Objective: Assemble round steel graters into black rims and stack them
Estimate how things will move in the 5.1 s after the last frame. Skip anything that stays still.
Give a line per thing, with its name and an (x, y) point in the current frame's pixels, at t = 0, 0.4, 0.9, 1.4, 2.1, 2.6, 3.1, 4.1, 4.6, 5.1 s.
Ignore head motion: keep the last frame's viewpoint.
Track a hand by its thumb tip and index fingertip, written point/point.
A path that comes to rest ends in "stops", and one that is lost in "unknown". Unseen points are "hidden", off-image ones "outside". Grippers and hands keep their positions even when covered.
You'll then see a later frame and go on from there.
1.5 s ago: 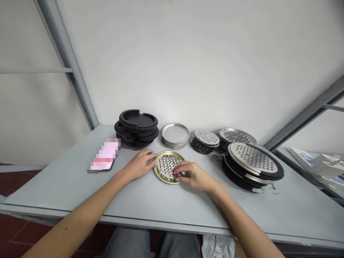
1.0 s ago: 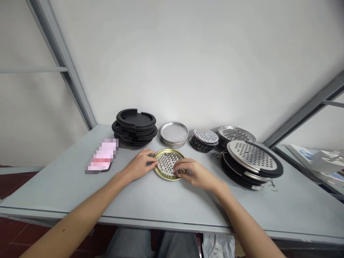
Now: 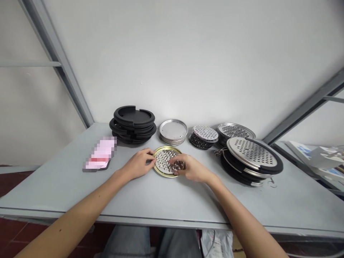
left hand: (154, 161)/(158, 164) (156, 162)/(158, 165) (155, 162)/(158, 164) (155, 162)/(158, 164) (165, 171)/(162, 171) (165, 173)/(163, 174) (163, 174)/(163, 174) (165, 171)/(167, 171) (154, 154)/(152, 158) (160, 167)/(162, 150)
right hand: (176, 172)/(168, 164) (179, 167)/(174, 160) (169, 172)/(165, 162) (170, 171)/(166, 164) (169, 165)/(166, 163) (168, 165)/(166, 162) (168, 165)/(166, 163) (169, 164)/(168, 162) (170, 172)/(168, 172) (172, 172)/(171, 169)

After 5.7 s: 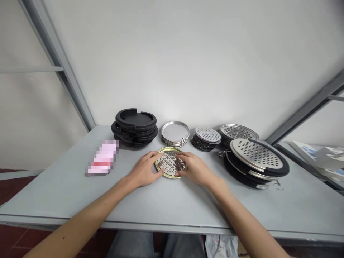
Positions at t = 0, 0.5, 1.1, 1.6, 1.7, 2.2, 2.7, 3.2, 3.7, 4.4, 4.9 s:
gold-rimmed round metal tray: (170, 163) (171, 163) (175, 167) (175, 169) (175, 170) (175, 172) stops
small perforated steel grater disc: (171, 164) (172, 164) (175, 168) (175, 169) (175, 170) (175, 172) (177, 174) (177, 174) (180, 176) (182, 177) (181, 174)
left hand: (163, 169)/(166, 155) (162, 169)/(165, 153) (163, 172)/(167, 156) (163, 173)/(167, 157) (162, 174)/(166, 158) (162, 175)/(166, 158) (161, 175)/(168, 161) (160, 176)/(168, 163) (161, 175)/(170, 166) (161, 174)/(169, 170) (162, 173)/(168, 169)
right hand: (177, 173)/(175, 159) (176, 176)/(173, 157) (179, 165)/(179, 160) (184, 159)/(180, 160) (184, 160)/(181, 161) (185, 162)/(182, 165) (186, 163)/(183, 166) (187, 164)/(184, 165) (192, 165)/(187, 166) (194, 167)/(190, 171) (190, 165)/(188, 168)

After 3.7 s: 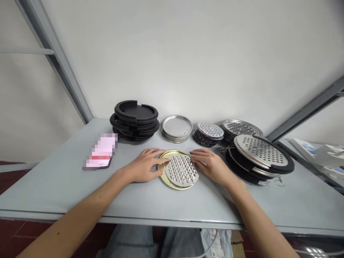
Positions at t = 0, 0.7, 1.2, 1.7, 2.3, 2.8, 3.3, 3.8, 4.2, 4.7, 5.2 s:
left hand: (163, 170)/(171, 161) (162, 169)/(171, 165) (163, 168)/(169, 164) (164, 169)/(169, 164) (164, 169)/(169, 164) (164, 169)/(169, 164) (165, 170)/(169, 164) (165, 170)/(169, 164) (164, 170)/(169, 164) (167, 175)/(168, 150) (167, 175)/(168, 163)
right hand: (194, 160)/(188, 161) (196, 162)/(192, 166) (192, 160)/(190, 163) (192, 161)/(190, 162) (182, 175)/(180, 156) (180, 179)/(180, 160) (180, 180)/(181, 161) (180, 180)/(179, 160) (181, 180)/(179, 160) (177, 180)/(177, 159) (178, 180)/(179, 158)

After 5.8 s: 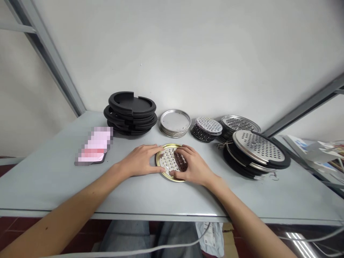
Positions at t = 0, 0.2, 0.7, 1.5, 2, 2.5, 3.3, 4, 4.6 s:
gold-rimmed round metal tray: (174, 163) (176, 161) (173, 162) (179, 166) (179, 160) stops
small perforated steel grater disc: (174, 162) (175, 161) (172, 162) (179, 167) (178, 161) stops
left hand: (165, 171)/(165, 150) (166, 172)/(165, 155) (162, 176)/(166, 150) (169, 173)/(173, 151) (170, 176)/(176, 147) (172, 177)/(177, 143) (172, 179)/(177, 144) (170, 180)/(175, 143) (169, 181)/(177, 144)
right hand: (173, 174)/(173, 153) (179, 163)/(180, 145) (191, 155)/(184, 152) (189, 152)/(176, 152) (182, 148)/(175, 146) (181, 148)/(176, 145) (184, 148)/(178, 143) (182, 149)/(178, 152) (188, 142)/(180, 145)

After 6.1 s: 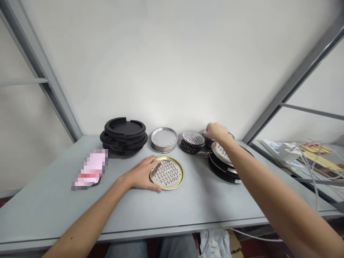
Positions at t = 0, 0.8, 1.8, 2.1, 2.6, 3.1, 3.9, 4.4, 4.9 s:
gold-rimmed round metal tray: (166, 173) (166, 173) (166, 173) (166, 173) (167, 174) (165, 172) hidden hidden (165, 166)
round perforated steel grater lid: (221, 137) (218, 136) (193, 124) (170, 151) (169, 160) (166, 167) (166, 170) (166, 169) (166, 162)
left hand: (159, 194)/(162, 162) (159, 193)/(163, 158) (160, 178)/(155, 145) (161, 175)/(152, 140) (160, 178)/(155, 146) (160, 183)/(157, 154) (158, 188)/(156, 159) (159, 186)/(155, 160) (155, 166)/(154, 163)
right hand: (206, 133)/(206, 130) (210, 134)/(211, 134) (208, 121)/(206, 119) (185, 142)/(184, 141) (180, 152)/(176, 149) (178, 184)/(173, 155) (178, 185)/(173, 157) (176, 182)/(172, 156) (177, 166)/(172, 159)

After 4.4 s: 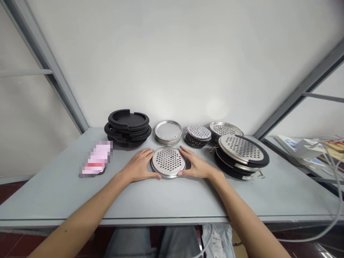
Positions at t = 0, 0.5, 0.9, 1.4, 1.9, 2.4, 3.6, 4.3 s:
gold-rimmed round metal tray: hidden (168, 158) (167, 160) (174, 149) (169, 158) (170, 150) hidden hidden
round perforated steel grater lid: (168, 161) (168, 155) (167, 156) (174, 144) (169, 153) (170, 147) (167, 154) (166, 159)
left hand: (161, 178)/(158, 153) (157, 159)/(157, 155) (160, 163)/(164, 156) (159, 157)/(157, 146) (159, 159)/(164, 152) (158, 154)/(159, 146) (160, 161)/(164, 150) (161, 174)/(164, 152)
right hand: (179, 175)/(176, 149) (181, 159)/(175, 152) (180, 159)/(176, 151) (186, 150)/(185, 144) (177, 160)/(174, 149) (182, 153)/(181, 145) (177, 159)/(173, 154) (175, 167)/(170, 157)

